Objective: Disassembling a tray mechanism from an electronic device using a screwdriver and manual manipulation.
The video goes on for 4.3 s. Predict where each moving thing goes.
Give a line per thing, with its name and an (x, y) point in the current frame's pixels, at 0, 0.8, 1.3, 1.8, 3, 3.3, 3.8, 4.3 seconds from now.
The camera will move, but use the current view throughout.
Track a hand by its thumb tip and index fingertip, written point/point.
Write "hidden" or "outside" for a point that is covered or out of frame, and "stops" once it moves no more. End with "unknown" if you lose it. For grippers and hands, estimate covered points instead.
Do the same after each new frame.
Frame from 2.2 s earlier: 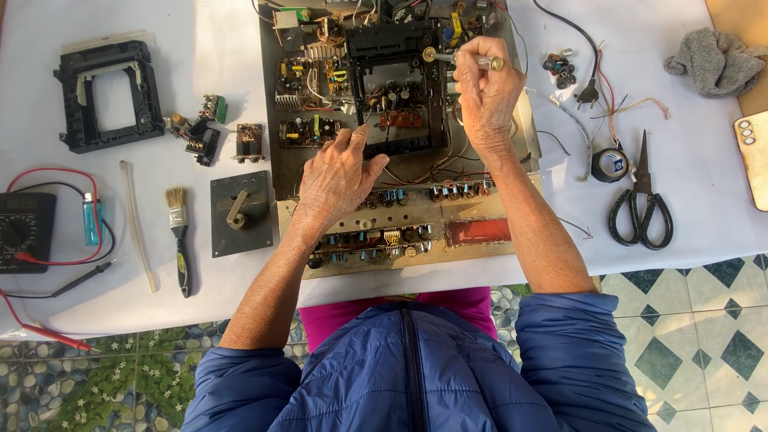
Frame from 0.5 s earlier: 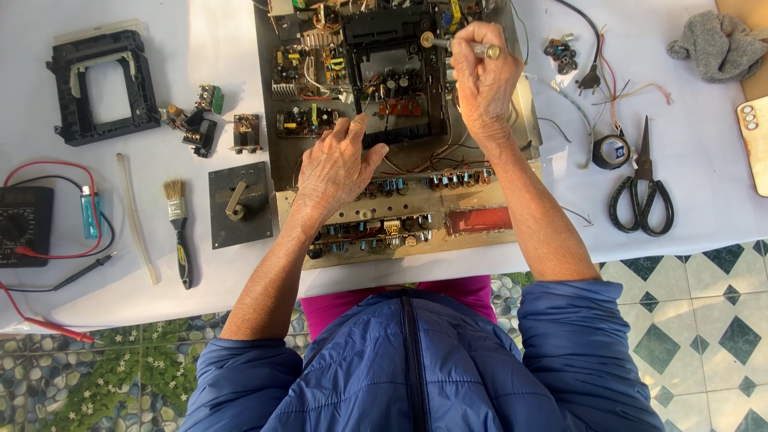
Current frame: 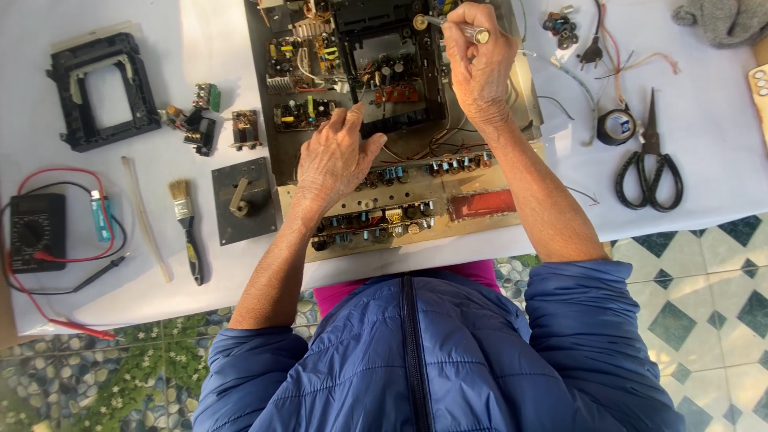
slim screwdriver with a clear handle: (455, 28) (451, 38) (451, 46) (451, 39) (448, 41) (444, 45) (444, 36) (446, 42)
right hand: (451, 21)/(450, 29) (448, 23)/(456, 44) (448, 26)/(460, 49) (448, 23)/(458, 43) (443, 27)/(453, 45) (439, 29)/(449, 45) (444, 24)/(449, 42) (443, 28)/(453, 47)

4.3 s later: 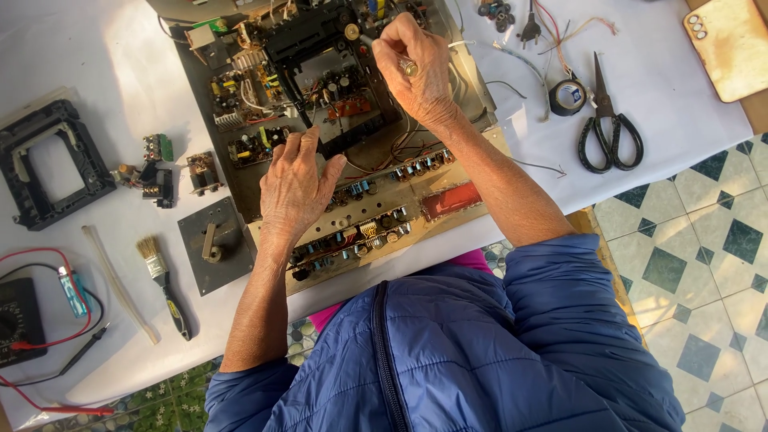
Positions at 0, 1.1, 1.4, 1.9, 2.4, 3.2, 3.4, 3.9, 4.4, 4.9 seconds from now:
black plastic tray mechanism frame with a beige pulley: (329, 76) (329, 76) (329, 76) (329, 76) (329, 76) (334, 72) (331, 73) (298, 58) (248, 56) (267, 83)
slim screwdriver with a clear handle: (385, 53) (385, 56) (386, 50) (385, 55) (380, 51) (393, 44) (402, 40) (476, 23) (535, 78) (536, 122)
left hand: (340, 159)/(315, 130) (340, 158)/(315, 129) (341, 159)/(315, 132) (294, 116)/(276, 107) (303, 104)/(289, 113) (311, 97)/(294, 108) (310, 99)/(294, 110) (269, 86)/(265, 82) (236, 98)/(227, 75) (259, 130)/(255, 121)
right hand: (379, 40)/(392, 57) (377, 44)/(388, 61) (380, 34)/(389, 54) (375, 41)/(392, 61) (370, 39)/(381, 53) (386, 25)/(402, 44) (396, 19)/(404, 34) outside/(495, 10) (553, 59)/(548, 81) (524, 128)/(534, 120)

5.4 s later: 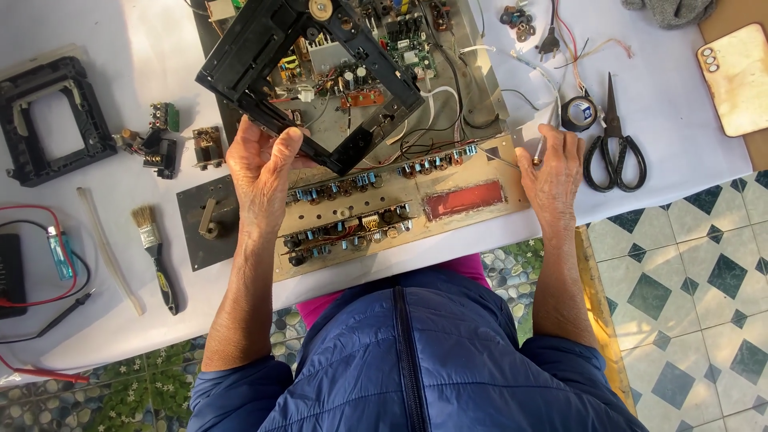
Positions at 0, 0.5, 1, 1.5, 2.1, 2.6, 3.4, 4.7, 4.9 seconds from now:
black plastic tray mechanism frame with a beige pulley: (310, 74) (303, 67) (305, 62) (361, 78) (361, 94) stops
slim screwdriver with a clear handle: (547, 132) (540, 130) (607, 124) (553, 111) (459, 108) (453, 112) (463, 106) (460, 116) (468, 107)
left hand: (294, 127)/(288, 113) (289, 125)/(282, 111) (291, 119)/(284, 103) (318, 102)/(322, 98) (327, 127)/(322, 111) (340, 138)/(330, 123) (320, 127)/(334, 116) stops
right hand: (522, 148)/(542, 129) (532, 151)/(539, 136) (613, 139)/(610, 129) (559, 127)/(566, 117) (462, 125)/(472, 116) (459, 126)/(468, 120) (470, 118)/(473, 110) (468, 122)/(471, 117) (477, 117)/(479, 113)

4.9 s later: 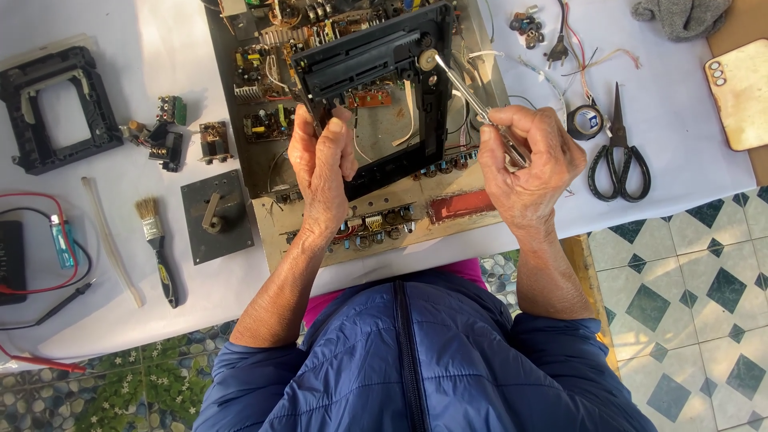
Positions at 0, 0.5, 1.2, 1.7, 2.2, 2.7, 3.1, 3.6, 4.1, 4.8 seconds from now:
slim screwdriver with a clear handle: (480, 112) (474, 114) (476, 113) (469, 116) (458, 119) (457, 122) (465, 120) (458, 125) (465, 122) (462, 120)
right hand: (488, 121)/(492, 118) (487, 120)/(488, 118) (486, 123)/(488, 119) (478, 123)/(481, 120) (471, 126)/(473, 121) (463, 129)/(465, 125) (471, 125)/(473, 121) stops

